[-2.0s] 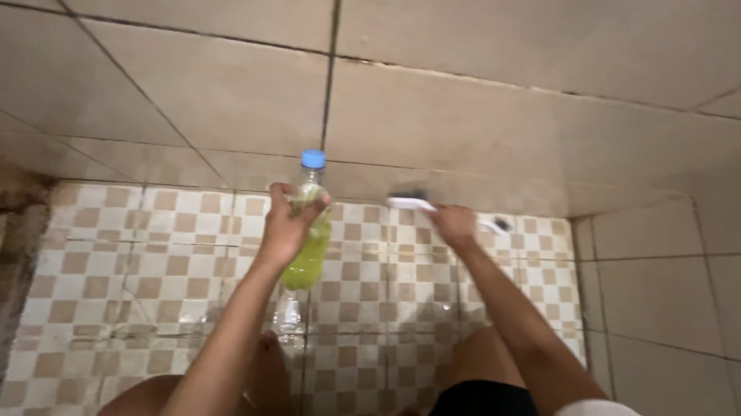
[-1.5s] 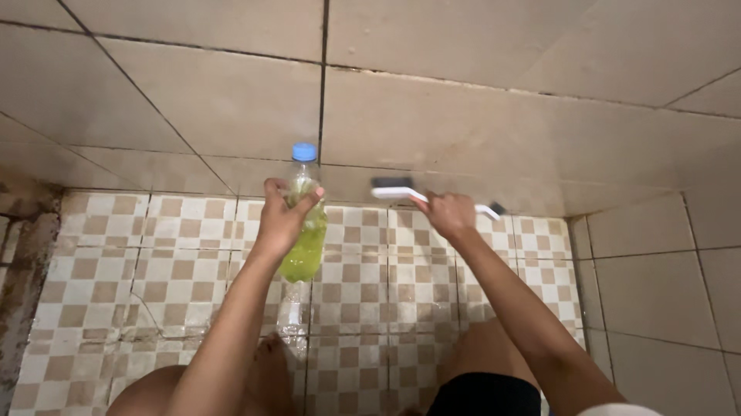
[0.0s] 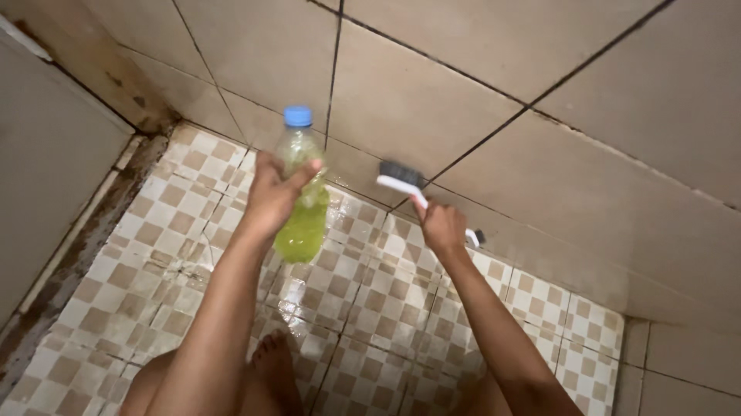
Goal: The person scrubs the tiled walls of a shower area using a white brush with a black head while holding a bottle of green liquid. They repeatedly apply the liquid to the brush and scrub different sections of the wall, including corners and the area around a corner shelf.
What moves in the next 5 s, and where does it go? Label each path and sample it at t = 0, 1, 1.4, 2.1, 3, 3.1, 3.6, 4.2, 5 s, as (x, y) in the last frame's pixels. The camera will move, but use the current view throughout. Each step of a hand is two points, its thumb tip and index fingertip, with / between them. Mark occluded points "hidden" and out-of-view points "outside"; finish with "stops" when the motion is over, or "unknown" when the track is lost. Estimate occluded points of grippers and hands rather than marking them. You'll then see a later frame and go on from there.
plastic bottle of green liquid with blue cap: (301, 188) (290, 201) (294, 198) (291, 196) stops
white scrub brush with black bristles: (426, 206) (413, 229) (392, 212) (417, 227) (414, 223) (419, 214) (415, 222) (362, 199) (352, 173)
left hand: (316, 164)/(284, 166) (308, 180)/(276, 180) (312, 180)/(277, 179) (310, 180)/(274, 181) (313, 183)/(277, 180) (313, 186)/(276, 181) (306, 179)/(270, 176) (305, 179)/(267, 180) (300, 176)/(265, 183)
right hand: (418, 206)/(433, 220) (396, 220)/(410, 237) (376, 203)/(394, 217) (402, 234)/(401, 230) (397, 218)/(413, 225) (411, 215)/(421, 215) (401, 215)/(416, 222) (348, 199)/(355, 203) (344, 177)/(354, 179)

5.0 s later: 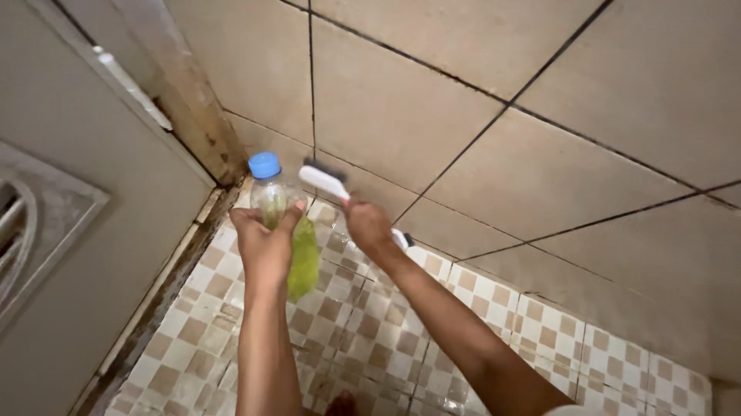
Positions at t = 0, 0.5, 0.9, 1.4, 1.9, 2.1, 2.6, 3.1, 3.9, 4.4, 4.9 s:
plastic bottle of green liquid with blue cap: (285, 226) (280, 245) (294, 260) (294, 277) (198, 258) (104, 152) (0, 77) (192, 203) hidden hidden hidden
white scrub brush with black bristles: (352, 205) (391, 237) (385, 213) (392, 193) (350, 154) (455, 182) outside outside hidden hidden hidden
left hand: (299, 203)/(262, 210) (303, 213)/(267, 218) (311, 225)/(277, 224) (313, 237)/(279, 239) (271, 228)/(224, 232) (235, 183)/(178, 187) (203, 154)/(144, 146) (329, 201)/(272, 152) unknown
right hand: (344, 208)/(354, 211) (381, 222)/(391, 227) (374, 202)/(387, 216) (376, 187)/(385, 197) (344, 152)/(356, 168) (417, 183)/(427, 198) (380, 66)/(413, 119) (602, 158)/(582, 223) unknown

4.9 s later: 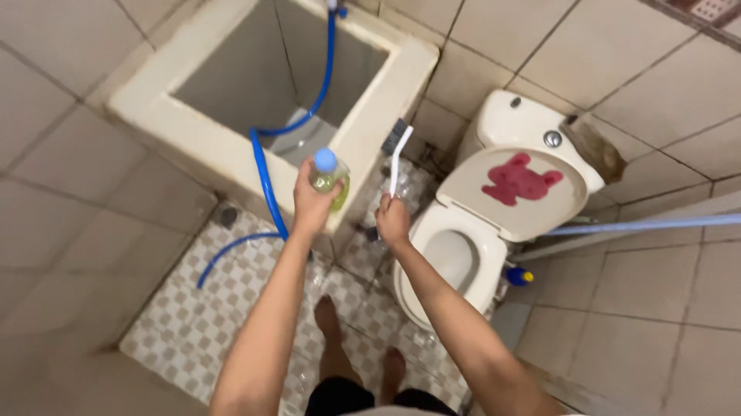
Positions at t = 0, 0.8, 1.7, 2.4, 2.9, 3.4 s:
plastic bottle of green liquid with blue cap: (330, 183) (323, 113) stops
white scrub brush with black bristles: (394, 180) (366, 91) (339, 41) stops
blue water hose: (261, 164) (261, 164) (266, 109) (256, 127) (257, 130) (256, 168)
left hand: (341, 180)/(318, 157) (320, 164)/(313, 118) (264, 91)/(267, 95) (251, 101)/(258, 109) (244, 118)/(256, 124) (213, 199)/(226, 184)
right hand: (386, 194)/(380, 209) (374, 155)/(377, 149) (384, 1)/(389, 1) outside (331, 18)/outside (240, 236)/(250, 238)

